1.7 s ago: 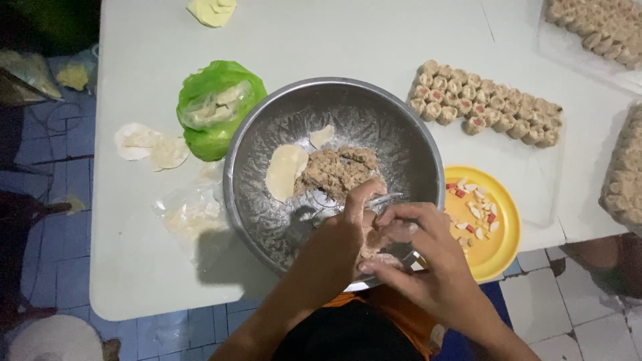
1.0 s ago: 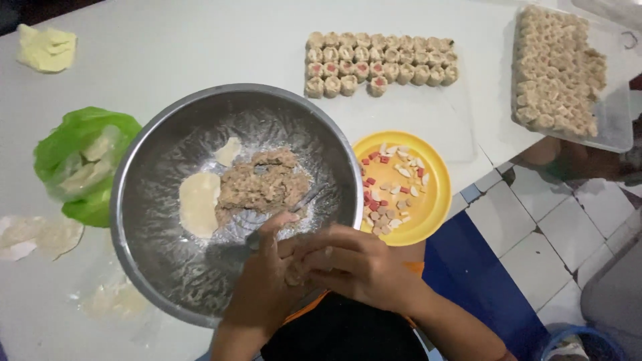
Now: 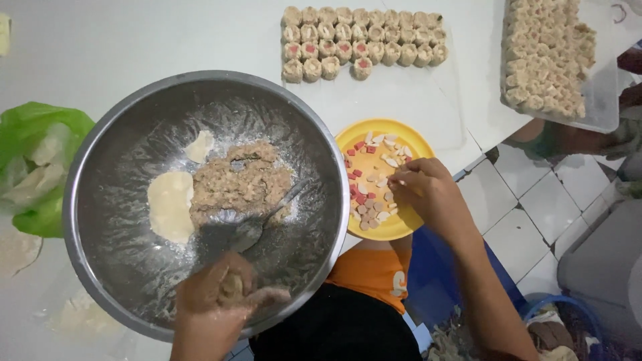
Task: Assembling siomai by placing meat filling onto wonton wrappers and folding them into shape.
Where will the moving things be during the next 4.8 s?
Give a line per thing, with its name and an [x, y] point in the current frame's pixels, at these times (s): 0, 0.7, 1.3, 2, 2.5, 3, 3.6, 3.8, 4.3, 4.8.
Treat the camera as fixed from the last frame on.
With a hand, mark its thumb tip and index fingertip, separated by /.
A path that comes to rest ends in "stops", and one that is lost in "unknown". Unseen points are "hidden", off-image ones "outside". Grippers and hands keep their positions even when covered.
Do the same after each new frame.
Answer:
siomai with red topping: [231, 287] [244, 271] [277, 282] [254, 297] [214, 302] [209, 296] [312, 222] [381, 82] [359, 74] [344, 68]
small red topping piece: hidden [388, 187] [213, 331] [217, 323] [164, 343] [146, 357] hidden hidden hidden hidden
left hand: [242, 271]/[241, 292] [289, 269]/[261, 274] [311, 280]/[298, 268] [283, 298]/[277, 275] [260, 307]/[257, 288] outside/[175, 231] outside/[198, 251] [111, 307]/[187, 248] [137, 285]/[196, 251] [139, 282]/[189, 255]
right hand: [395, 191]/[392, 178] [393, 193]/[388, 178] [276, 314]/[273, 296] [293, 333]/[300, 317] [301, 282]/[303, 286] [233, 304]/[213, 265] [311, 243]/[295, 204] [368, 101]/[367, 76] [343, 75]/[339, 65] [345, 74]/[348, 61]

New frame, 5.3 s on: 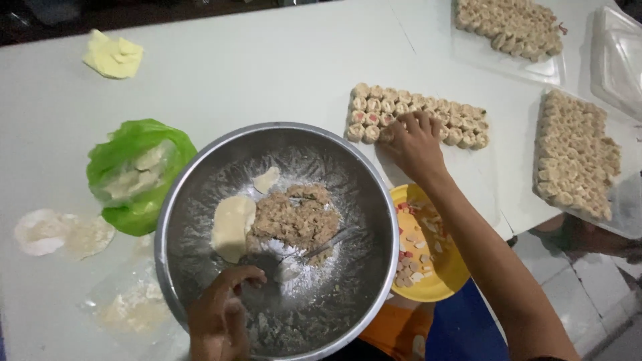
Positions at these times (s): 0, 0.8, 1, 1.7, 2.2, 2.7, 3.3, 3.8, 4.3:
siomai with red topping: [404, 141] [408, 142] [409, 143] [391, 139] stops
siomai with pale top: [386, 135] [265, 281] [249, 278] [260, 280] [252, 276] [253, 280] [252, 276] [255, 279] [253, 284]
left hand: [234, 296]/[261, 276] [307, 279]/[272, 242] [291, 273]/[274, 280] [289, 273]/[288, 272] [282, 268]/[271, 277] [286, 277]/[275, 271] [291, 271]/[270, 268] [293, 277]/[273, 264] [295, 286]/[275, 285]
right hand: [383, 145]/[390, 124] [407, 181]/[406, 141] [418, 159]/[420, 138] [391, 138]/[391, 136] [390, 141]/[395, 136] [412, 146]/[419, 134] [400, 145]/[401, 133] [385, 144]/[385, 134] [380, 144]/[379, 132]

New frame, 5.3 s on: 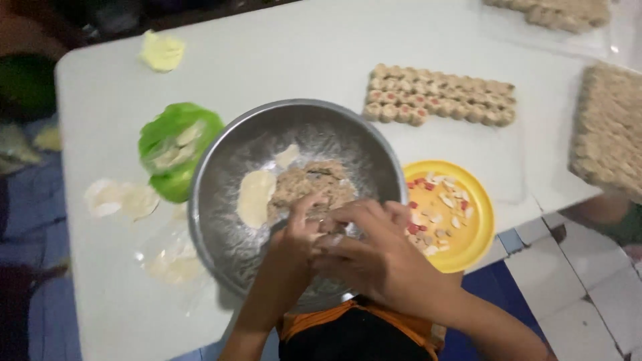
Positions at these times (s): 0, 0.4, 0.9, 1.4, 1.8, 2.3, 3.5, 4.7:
siomai with pale top: [321, 229] [329, 240] [338, 255] [307, 256] [307, 249] [330, 242] [312, 261] [291, 267]
small white topping piece: hidden hidden hidden hidden [446, 201] [355, 252] [316, 258] hidden
left hand: [328, 239]/[324, 221] [335, 251]/[334, 207] [357, 267]/[350, 251] [342, 268]/[326, 251] [341, 260]/[318, 254] [348, 241]/[350, 237] [335, 264]/[334, 258] [277, 248]/[286, 201]
right hand: [319, 267]/[317, 249] [324, 267]/[329, 256] [360, 257]/[362, 247] [458, 202]/[451, 189] [452, 209]/[451, 201] [368, 266]/[364, 246] [348, 304]/[353, 279] [298, 280]/[286, 249]

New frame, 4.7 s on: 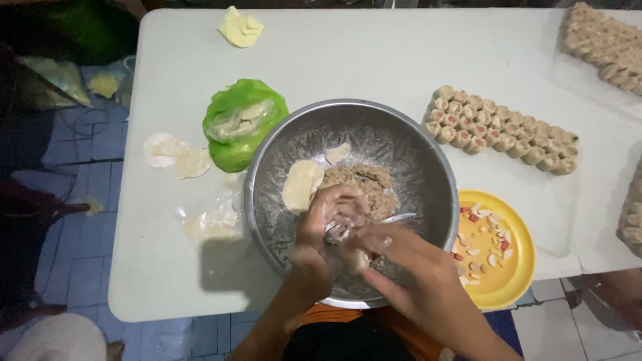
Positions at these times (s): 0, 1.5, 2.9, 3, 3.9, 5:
siomai with pale top: [354, 258] [496, 144] [490, 151] [490, 151] hidden hidden
metal spoon: [386, 221] [386, 221] [353, 229] [352, 228] [331, 201] [347, 241]
round wonton wrapper: [302, 185] [302, 185] [304, 181] [304, 180] [295, 181] [288, 171]
left hand: [349, 236]/[360, 194] [293, 234]/[323, 230] [289, 208]/[288, 200] [292, 197]/[288, 200] [286, 186]/[287, 171] [284, 173]/[284, 162]
right hand: [354, 273]/[353, 240] [487, 156]/[501, 137] [387, 235]/[390, 213] [388, 244]/[389, 219] [350, 230]/[347, 235] [375, 257]/[354, 247]

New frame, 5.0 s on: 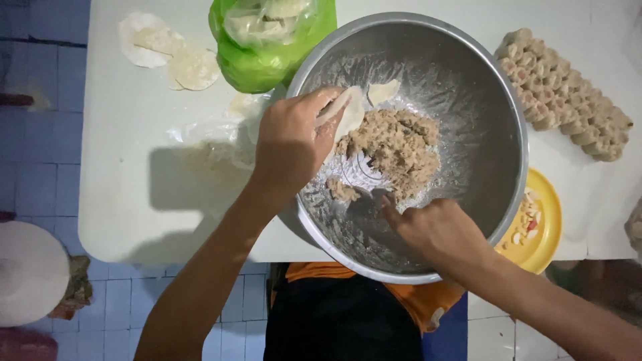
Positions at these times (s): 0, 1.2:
metal spoon: [381, 201] [485, 192]
round wonton wrapper: [339, 108] [406, 184]
scoop of meat filling: [343, 191] [390, 170]
left hand: [338, 110]/[339, 95] [406, 180]/[406, 185]
right hand: [419, 226]/[392, 210] [514, 225]/[510, 238]

